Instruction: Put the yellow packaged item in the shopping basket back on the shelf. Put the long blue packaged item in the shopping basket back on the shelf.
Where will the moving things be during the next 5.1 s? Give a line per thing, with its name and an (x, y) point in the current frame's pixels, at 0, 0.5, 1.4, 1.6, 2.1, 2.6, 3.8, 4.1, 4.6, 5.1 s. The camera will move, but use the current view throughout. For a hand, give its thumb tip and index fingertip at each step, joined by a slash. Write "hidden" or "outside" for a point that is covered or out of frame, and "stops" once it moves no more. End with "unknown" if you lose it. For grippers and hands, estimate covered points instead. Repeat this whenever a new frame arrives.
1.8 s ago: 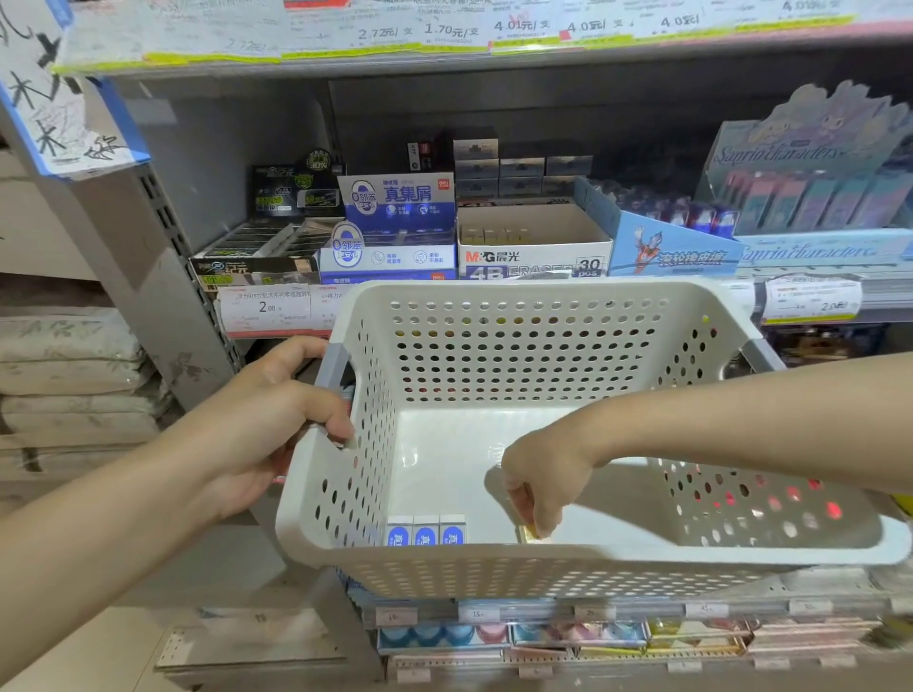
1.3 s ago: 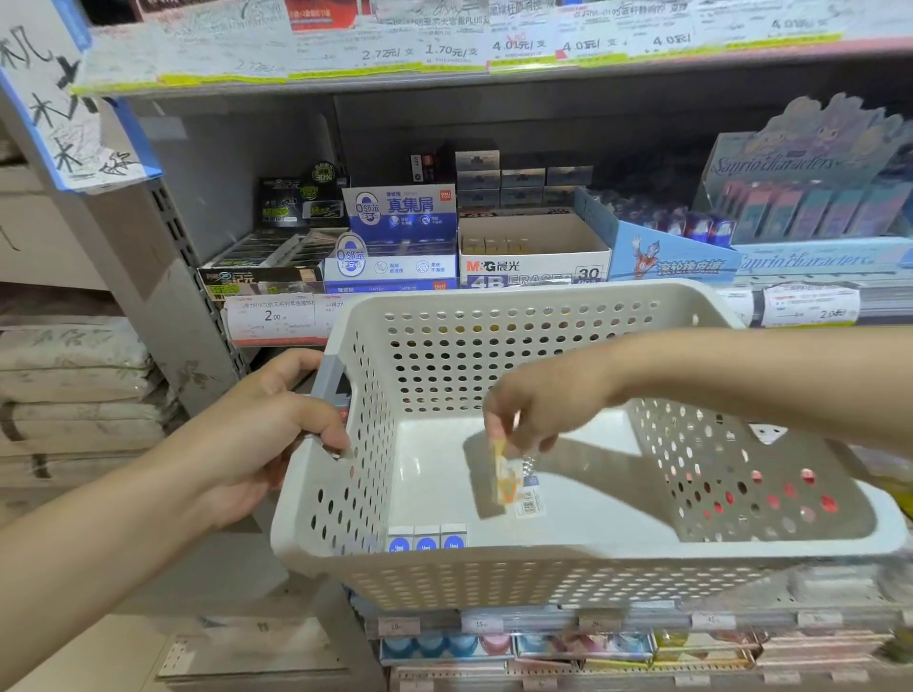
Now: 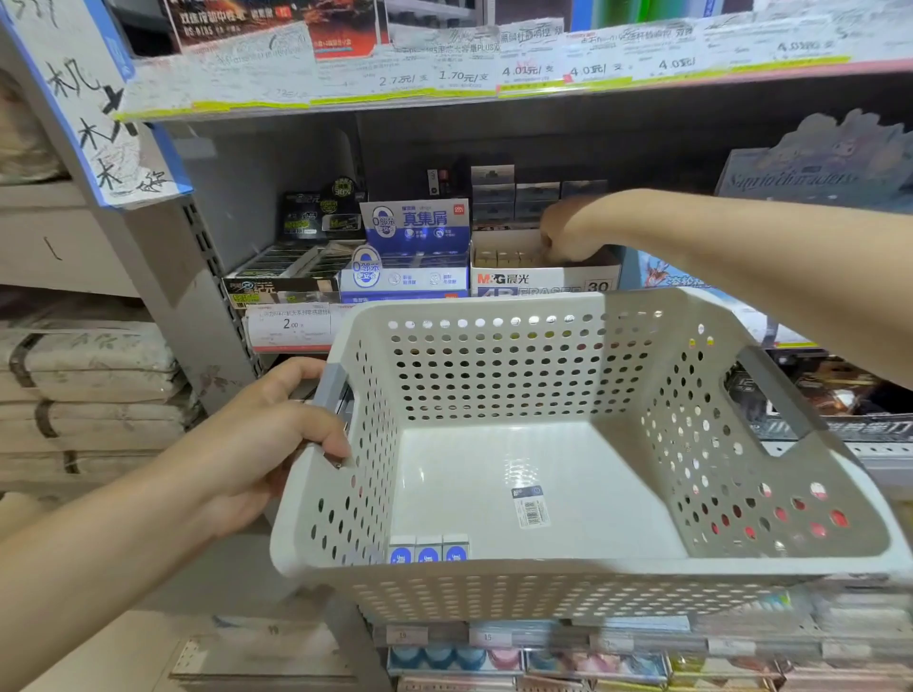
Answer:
white perforated plastic basket: (549, 452) (539, 454) (476, 470) (458, 472) (423, 469) (446, 460) stops
pair of blue packaged erasers: (442, 552) (442, 552) (442, 552) (442, 552) (442, 552) (423, 565) (451, 234) (456, 224) (437, 255) (432, 260)
left hand: (341, 466)/(366, 389) (325, 469)/(354, 395) (284, 467)/(312, 400) (270, 466)/(294, 399) (241, 471)/(265, 399) (255, 460)/(280, 389) (265, 453)/(291, 384) (259, 455)/(284, 388) (254, 458)/(282, 390) (252, 462)/(281, 392)
right hand: (542, 259)/(554, 257) (553, 257)/(546, 254) (447, 416)/(461, 428) (389, 512)/(381, 519) (353, 550)/(359, 542) (361, 551)/(360, 534) (422, 217)/(414, 225) (432, 212)/(437, 208) (413, 234)/(418, 232) (395, 261)/(412, 250)

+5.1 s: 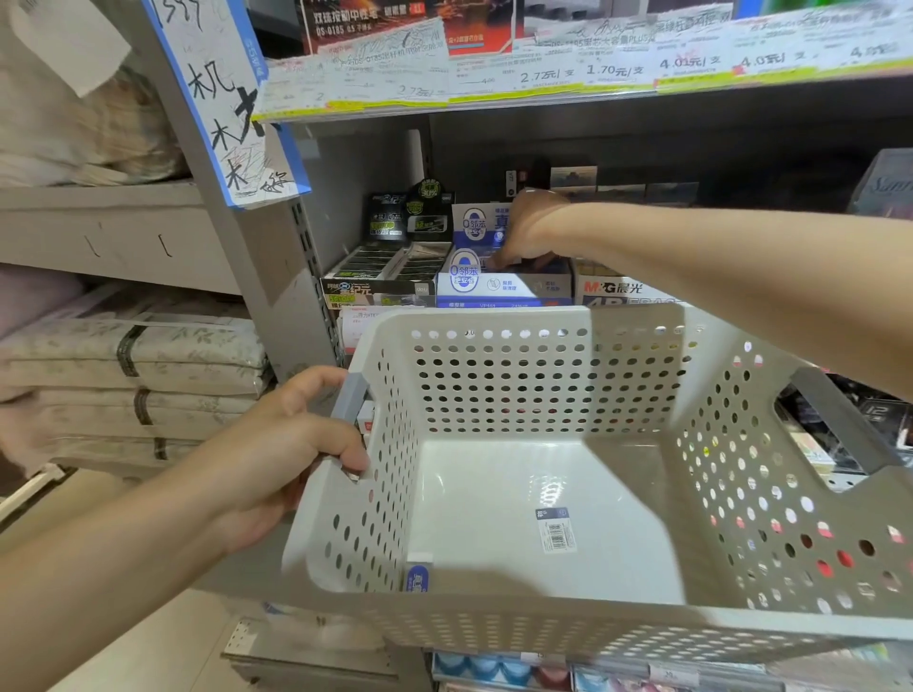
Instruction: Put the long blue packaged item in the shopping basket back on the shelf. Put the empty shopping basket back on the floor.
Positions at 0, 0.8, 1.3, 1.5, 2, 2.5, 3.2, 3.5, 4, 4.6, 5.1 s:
white perforated plastic basket: (573, 479) (575, 478) (571, 482) (576, 481) (577, 483) (569, 481) (568, 481) (565, 482) (564, 481) (556, 483) (540, 494)
blue packaged eraser: (418, 576) (418, 576) (418, 576) (418, 576) (415, 574) (432, 488) (512, 250) (490, 246) (488, 262) hidden hidden
left hand: (366, 469)/(392, 398) (363, 466)/(389, 397) (362, 464)/(386, 396) (368, 469)/(391, 398) (369, 469)/(392, 396) (361, 471)/(383, 399) (355, 469)/(379, 399) (354, 471)/(378, 400) (349, 469)/(376, 400) (342, 468)/(366, 398) (330, 474)/(354, 405)
right hand: (488, 265)/(503, 254) (501, 255)/(504, 252) (466, 380)/(472, 395) (431, 496)/(438, 501) (421, 562)/(430, 554) (445, 476)/(428, 460) (523, 226)/(515, 226) (493, 253)/(502, 247) (488, 258)/(494, 243) (490, 242)/(493, 209) (547, 310)/(527, 262)

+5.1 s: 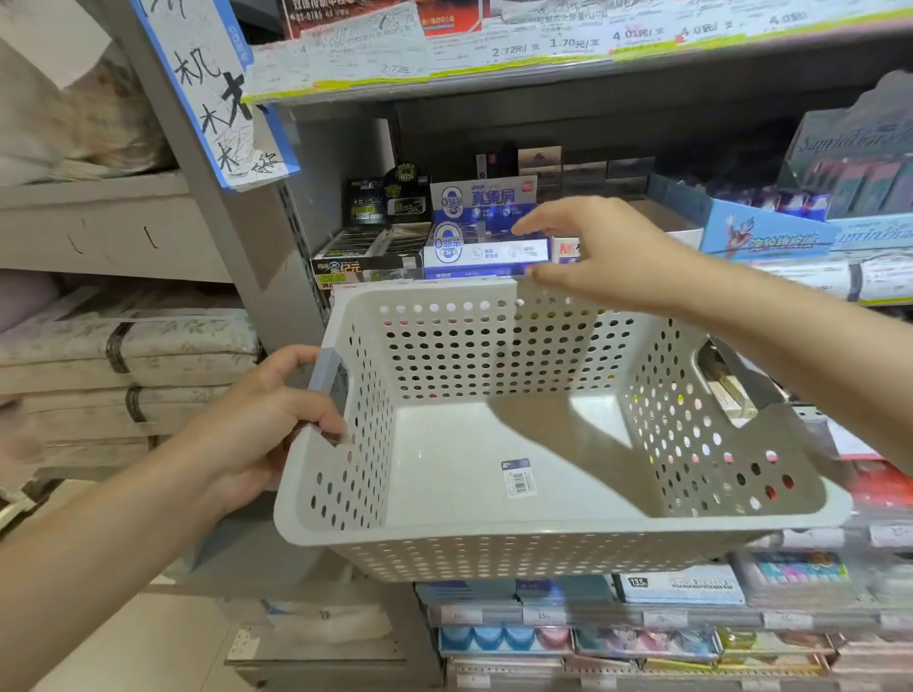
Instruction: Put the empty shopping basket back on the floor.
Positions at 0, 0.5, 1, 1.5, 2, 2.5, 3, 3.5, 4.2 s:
white perforated plastic basket: (535, 432) (587, 466) (624, 594) outside outside outside outside outside outside
left hand: (341, 431)/(357, 368) (390, 502)/(398, 428) (416, 652)/(412, 557) outside/(416, 677) outside outside outside outside outside
right hand: (528, 265)/(507, 225) (715, 369)/(668, 291) (779, 495)/(745, 405) outside/(713, 589) outside outside outside outside outside

